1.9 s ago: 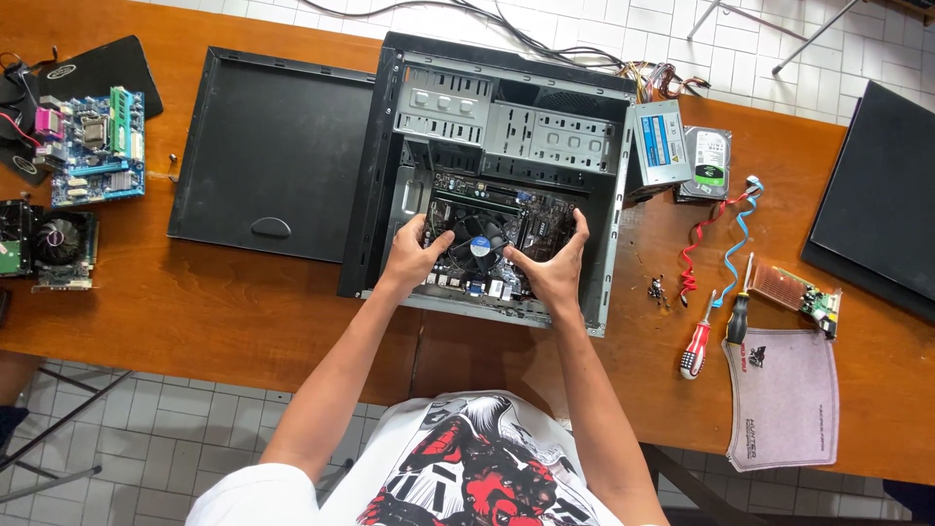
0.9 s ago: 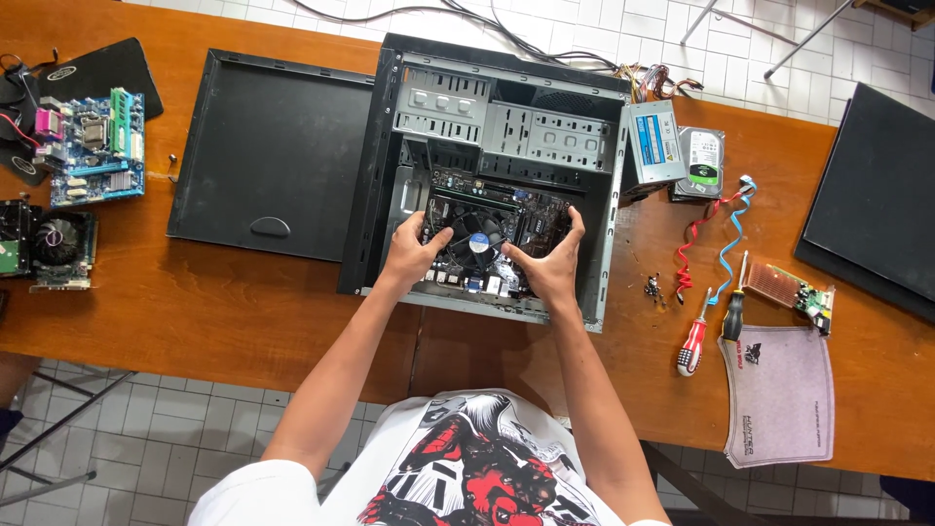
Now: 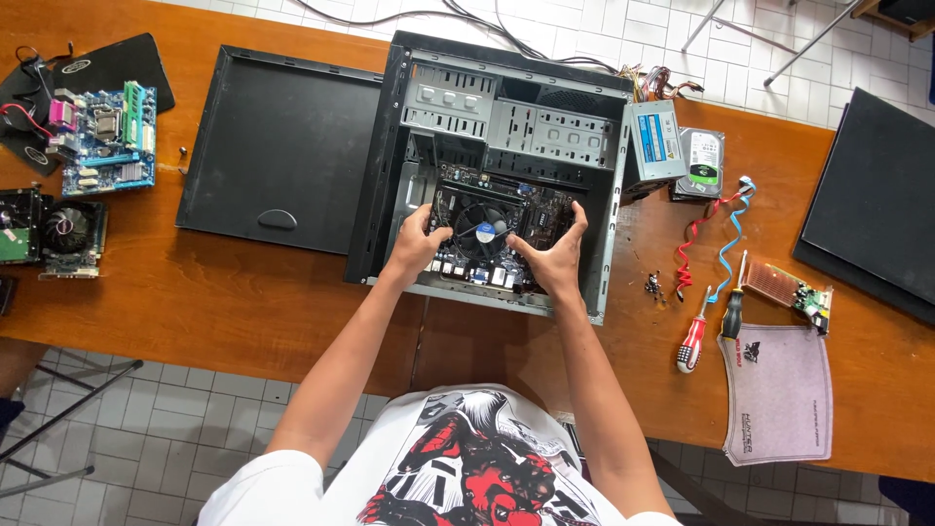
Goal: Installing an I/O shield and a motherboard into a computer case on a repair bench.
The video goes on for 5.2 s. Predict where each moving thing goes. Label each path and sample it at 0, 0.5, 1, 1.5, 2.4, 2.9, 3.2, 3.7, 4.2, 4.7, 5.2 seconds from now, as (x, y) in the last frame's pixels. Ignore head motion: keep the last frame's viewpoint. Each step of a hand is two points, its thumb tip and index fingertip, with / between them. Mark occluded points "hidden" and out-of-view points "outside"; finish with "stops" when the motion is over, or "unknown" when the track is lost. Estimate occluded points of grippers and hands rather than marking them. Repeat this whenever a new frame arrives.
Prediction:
black motherboard with CPU fan: (501, 229) (501, 230) (501, 231) (497, 233) (495, 230) (494, 223) (490, 207) stops
left hand: (445, 231)/(444, 213) (451, 222)/(452, 210) (451, 217)/(448, 214) (453, 220)/(442, 214) (457, 215)/(434, 208) (437, 183)/(436, 192) (425, 187)/(430, 196) stops
right hand: (506, 239)/(576, 201) (507, 240)/(576, 202) (506, 240)/(573, 203) (505, 238)/(569, 201) (529, 212)/(561, 208) (560, 201)/(557, 206) (551, 218)/(545, 218) (553, 276)/(560, 268) (551, 242)/(569, 226) (569, 238)/(572, 220) (571, 235)/(569, 236)

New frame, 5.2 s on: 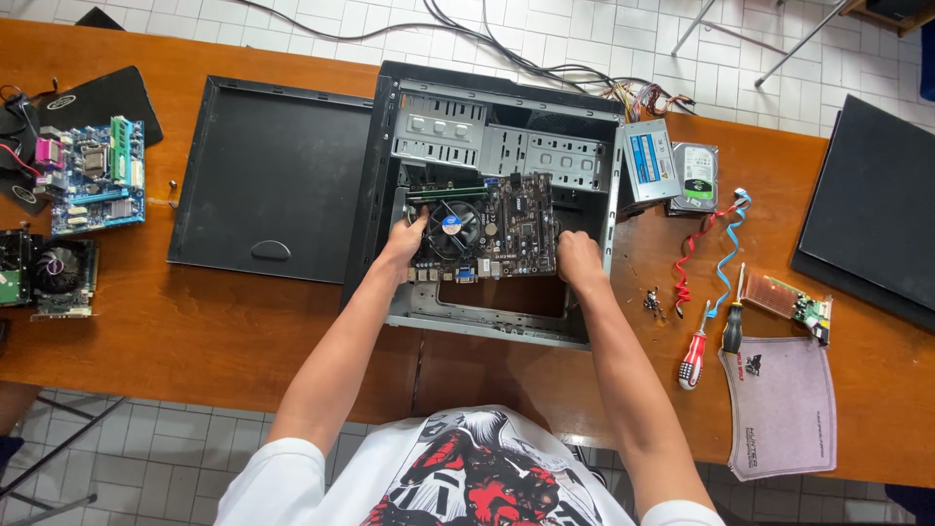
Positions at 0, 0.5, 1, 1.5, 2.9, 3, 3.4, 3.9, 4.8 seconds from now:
black motherboard with CPU fan: (481, 228) (479, 244) (402, 230) (399, 230) (401, 232) (400, 232) (401, 234) (406, 237) (409, 241)
left hand: (418, 211)/(422, 220) (418, 219)/(424, 228) (334, 238)/(346, 236) (332, 237)/(344, 238) (334, 243)/(343, 245) (332, 243)/(342, 246) (332, 245)/(341, 248) (337, 245)/(345, 254) (327, 242)/(339, 251)
right hand: (567, 253)/(565, 254) (548, 239)/(552, 240) (536, 246)/(547, 245) (552, 233)/(551, 249) (557, 234)/(548, 243) (557, 232)/(548, 242) (553, 233)/(551, 245) (567, 254)/(566, 258) (559, 255)/(560, 255)

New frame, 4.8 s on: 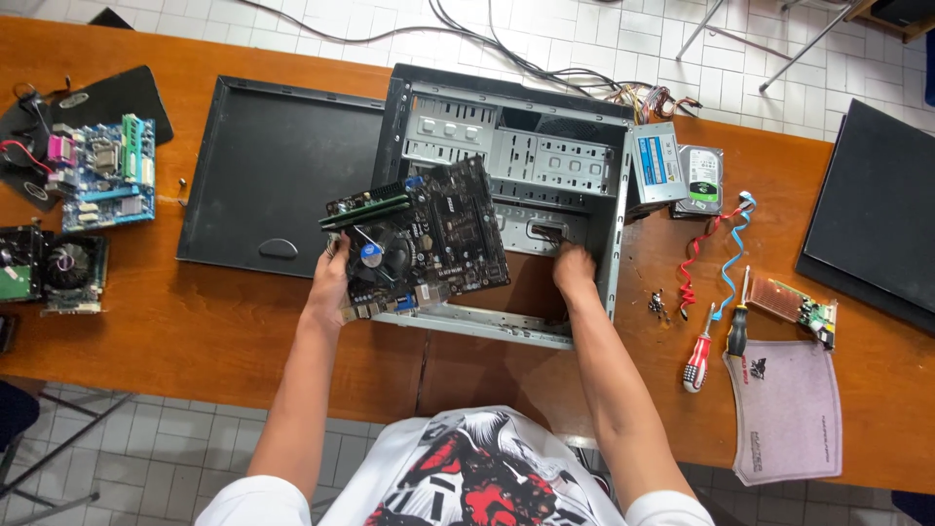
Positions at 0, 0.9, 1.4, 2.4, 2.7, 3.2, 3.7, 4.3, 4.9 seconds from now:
black motherboard with CPU fan: (418, 238) (484, 250) (491, 250) (487, 274) (488, 273) (486, 275) stops
left hand: (336, 238)/(348, 247) (420, 232)/(412, 223) (458, 235)/(428, 218) (477, 270)/(428, 244) (476, 271)/(428, 243) (470, 271)/(430, 246) (471, 276)/(428, 243) (471, 279)/(426, 254) (474, 279)/(426, 257)
right hand: (565, 256)/(566, 256) (558, 243)/(562, 239) (526, 238)/(563, 236) (522, 264)/(549, 267) (522, 263)/(548, 273) (521, 262)/(544, 277) (528, 281)/(541, 290) (522, 272)/(552, 269) (527, 265)/(561, 253)

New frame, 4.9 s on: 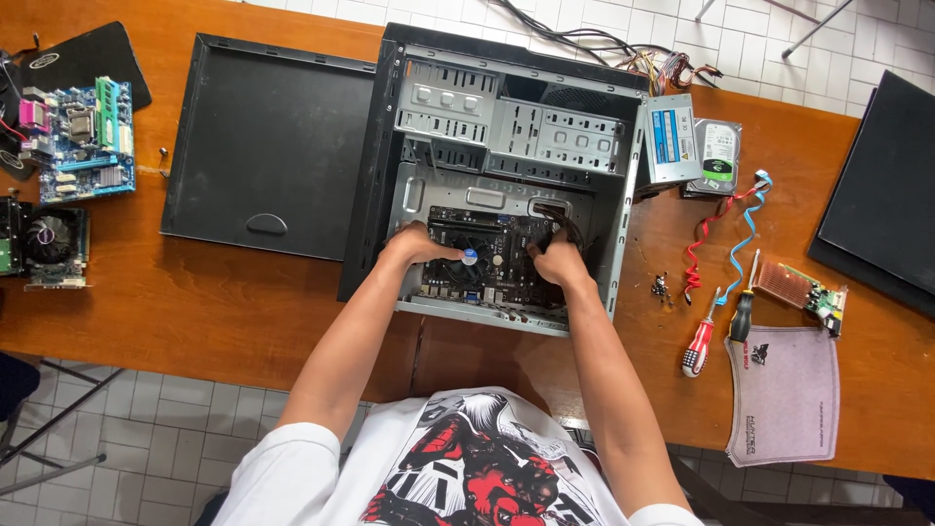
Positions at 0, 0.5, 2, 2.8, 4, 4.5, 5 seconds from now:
left hand: (472, 260)/(422, 235) (468, 265)/(423, 242) (466, 264)/(422, 245) (465, 254)/(419, 237) (462, 243)/(437, 205) stops
right hand: (528, 245)/(564, 232) (526, 252)/(563, 233) (527, 252)/(549, 268) (530, 250)/(561, 239) (551, 250)/(555, 226) stops

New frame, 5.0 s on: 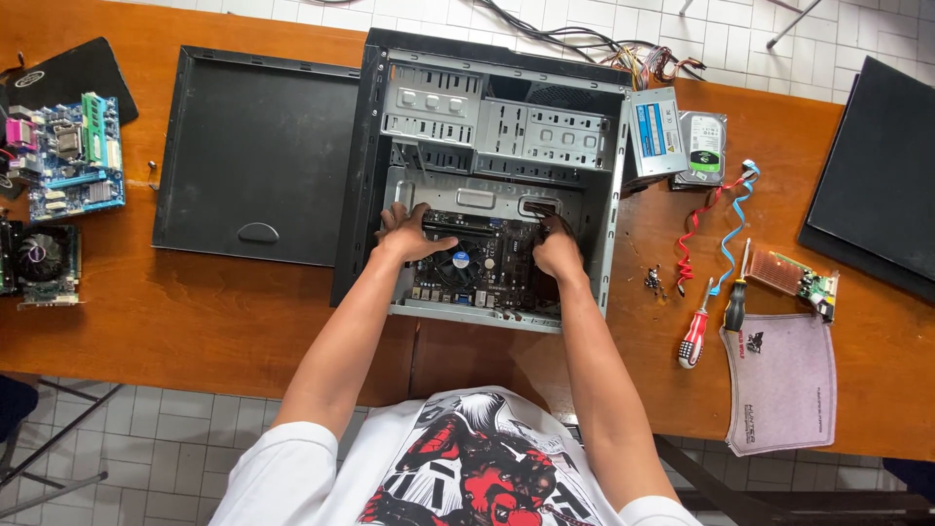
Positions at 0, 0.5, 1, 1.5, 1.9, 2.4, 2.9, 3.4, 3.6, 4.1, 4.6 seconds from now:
red and white screwdriver: (695, 330) (695, 330) (695, 330) (695, 330) (695, 330) (695, 330) (702, 328) (685, 321) (669, 310) (667, 301) (668, 299)
left hand: (455, 239)/(426, 206) (455, 241)/(426, 204) (453, 240)/(425, 203) (455, 240)/(426, 204) (456, 238)/(428, 206) (438, 218)/(423, 209) (438, 218)/(421, 212) (436, 213)/(424, 208) stops
right hand: (541, 243)/(545, 224) (535, 240)/(544, 225) (534, 239)/(543, 224) (540, 240)/(547, 228) (547, 272)/(542, 263) (662, 306)/(668, 301) (690, 304)/(709, 303) (690, 305)/(700, 305) (665, 280)/(668, 277) (660, 278)/(661, 278) (660, 277)/(659, 277)

